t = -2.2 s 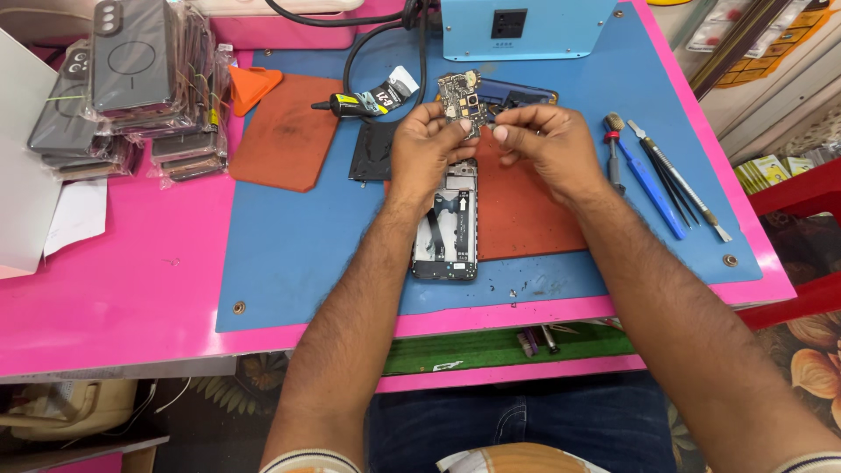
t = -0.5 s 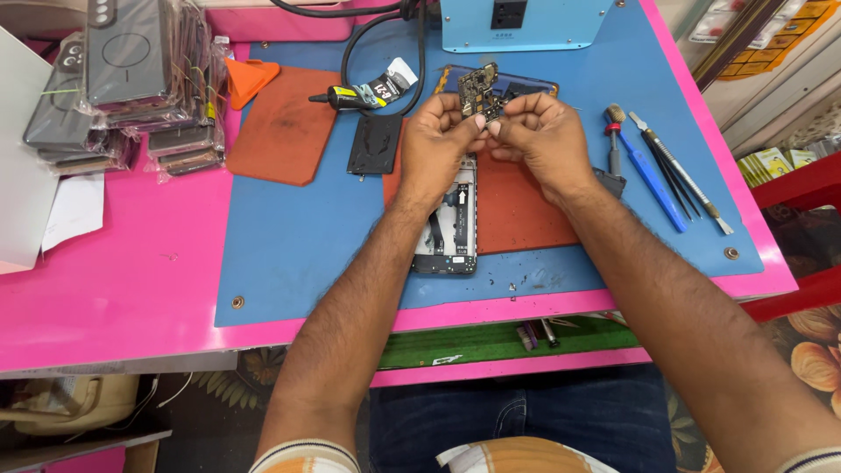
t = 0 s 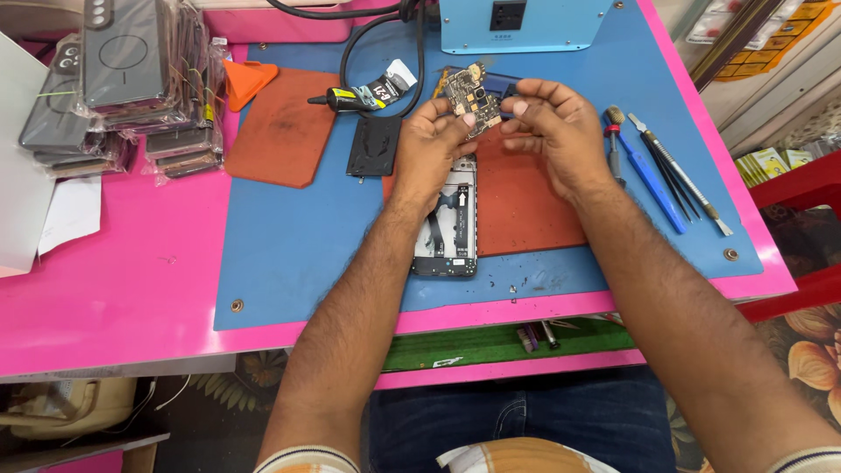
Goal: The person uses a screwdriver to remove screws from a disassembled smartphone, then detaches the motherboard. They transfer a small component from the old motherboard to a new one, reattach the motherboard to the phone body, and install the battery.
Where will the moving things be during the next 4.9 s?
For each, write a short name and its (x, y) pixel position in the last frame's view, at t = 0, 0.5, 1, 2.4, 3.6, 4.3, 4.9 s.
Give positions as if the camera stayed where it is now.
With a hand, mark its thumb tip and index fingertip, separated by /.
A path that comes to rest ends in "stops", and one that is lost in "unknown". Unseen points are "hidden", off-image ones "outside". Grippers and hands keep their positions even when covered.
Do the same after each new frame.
phone motherboard: (472, 101) (482, 115) (488, 121) (485, 111) (431, 77) (451, 79) (473, 96)
tiny black camera module: hidden hidden hidden hidden (513, 91) (520, 73) (515, 88)
left hand: (469, 117)/(468, 105) (476, 119)/(475, 112) (474, 128)/(471, 117) (466, 119)/(466, 116) (418, 90)/(419, 83) (435, 94)/(435, 88) (455, 105)/(459, 98)
right hand: (520, 104)/(520, 89) (508, 118)/(506, 113) (514, 109)/(510, 106) (513, 112)/(512, 110) (520, 89)/(513, 80) (530, 67)/(526, 78) (529, 88)/(527, 76)

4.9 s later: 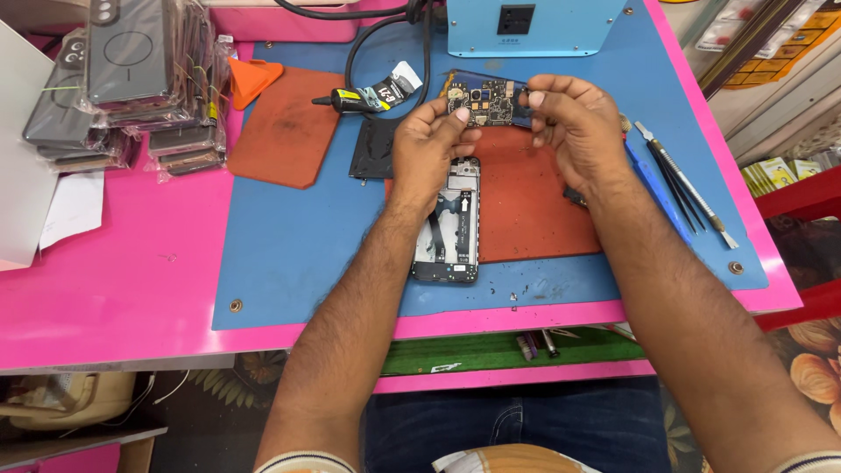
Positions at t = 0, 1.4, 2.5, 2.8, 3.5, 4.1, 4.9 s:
tiny black camera module: (524, 96) (523, 92) (533, 86) (524, 93) (522, 95) (492, 120) (490, 121)
left hand: (463, 111)/(467, 104) (458, 117)/(464, 101) (453, 122)/(462, 109) (461, 122)/(475, 114) (477, 117)/(481, 101) (476, 127)/(468, 96) (487, 129)/(479, 105)
right hand: (539, 96)/(537, 84) (529, 97)/(529, 88) (538, 91)/(540, 83) (534, 96)/(530, 93) (526, 101)/(526, 92) (493, 130)/(496, 114) (490, 132)/(493, 114)

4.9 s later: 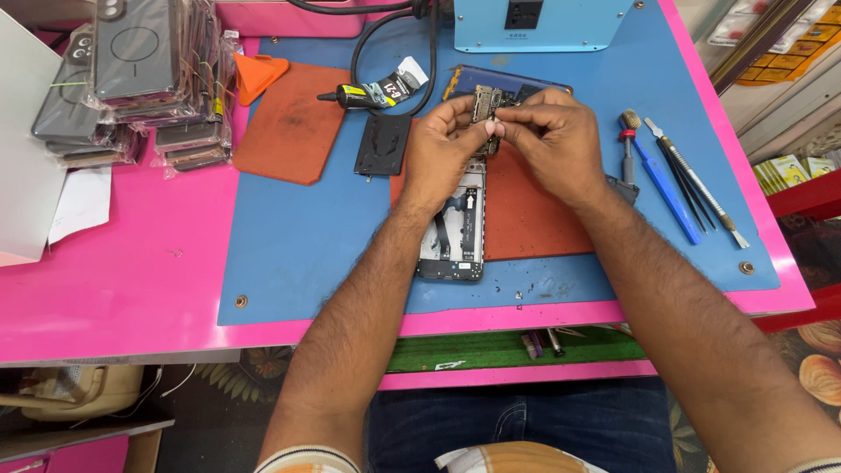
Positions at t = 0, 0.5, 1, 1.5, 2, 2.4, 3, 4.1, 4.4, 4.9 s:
phone motherboard: (486, 116) (484, 118) (488, 122) (494, 123) (494, 124) (492, 124) (492, 129) (468, 112) (461, 102) (457, 100)
left hand: (492, 126)/(485, 102) (485, 122)/(485, 104) (485, 127)/(486, 110) (491, 130)/(491, 111) (492, 128)/(493, 113) (492, 128)/(493, 113) (491, 134)/(491, 112) (471, 117)/(468, 98) (463, 107)/(458, 93) (460, 105)/(455, 93)
right hand: (495, 129)/(499, 111) (494, 133)/(499, 118) (499, 132)/(511, 101) (505, 130)/(515, 101) (506, 132)/(513, 104) (504, 133)/(512, 105) (505, 135)/(512, 108) (580, 71)/(590, 56) (546, 94)/(545, 86) (548, 96)/(536, 92)

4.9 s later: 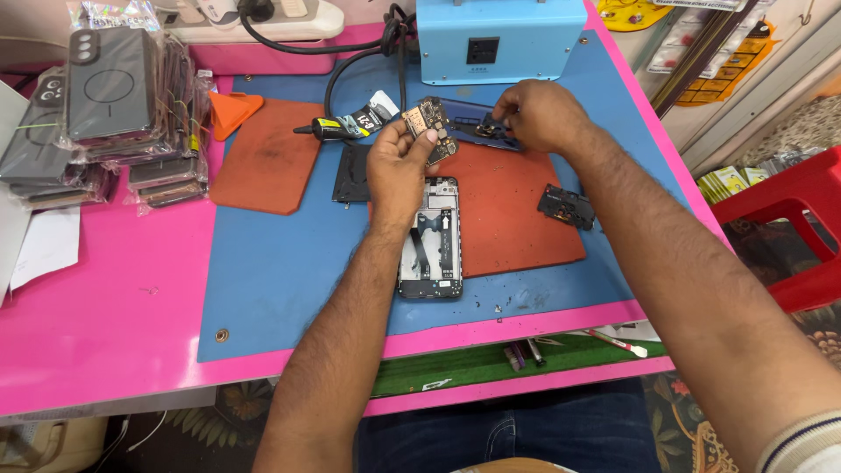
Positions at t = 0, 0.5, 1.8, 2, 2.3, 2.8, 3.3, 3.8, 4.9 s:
phone motherboard: (428, 127) (425, 127) (459, 140) (458, 141) (458, 140) (460, 139) (450, 136) (447, 135) (458, 138)
small black camera module with connector: (501, 124) (492, 128) (507, 123) (496, 125) (483, 136) (477, 140) (494, 134) (509, 125) (471, 139)
left hand: (431, 132)/(426, 121) (423, 129)/(422, 120) (446, 157)/(438, 108) (444, 156)/(432, 113) (446, 154)/(441, 118) (452, 150)/(444, 118) (445, 148)/(429, 106) (440, 148)/(422, 107) (449, 150)/(444, 120)
right hand: (512, 121)/(500, 118) (497, 128)/(503, 127) (512, 126)/(518, 113) (505, 129)/(505, 119) (491, 139)/(486, 130) (485, 145)/(481, 136) (508, 135)/(497, 130) (524, 122)/(508, 116) (479, 143)/(475, 132)

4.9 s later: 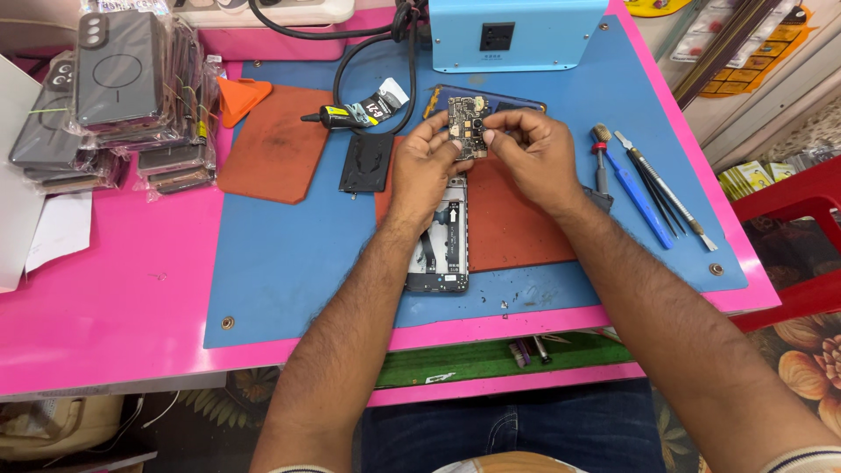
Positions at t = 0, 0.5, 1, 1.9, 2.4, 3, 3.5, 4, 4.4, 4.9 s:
phone motherboard: (468, 127) (468, 128) (472, 130) (474, 128) (474, 128) (474, 127) (453, 125) (445, 122) (447, 120) (463, 126)
left hand: (458, 140)/(454, 109) (463, 133)/(468, 114) (466, 131)/(474, 132) (462, 139)/(460, 108) (466, 138)/(467, 111) (463, 136)/(466, 114) (447, 132)/(442, 110) (446, 127)/(438, 109) (437, 127)/(437, 107) (454, 133)/(454, 108)
right hand: (489, 133)/(486, 122) (488, 132)/(483, 123) (479, 143)/(480, 131) (475, 147)/(477, 133) (473, 147)/(476, 132) (474, 146)/(478, 135) (501, 122)/(507, 111) (484, 121)/(486, 112) (473, 115)/(480, 114) (475, 129)/(479, 122)

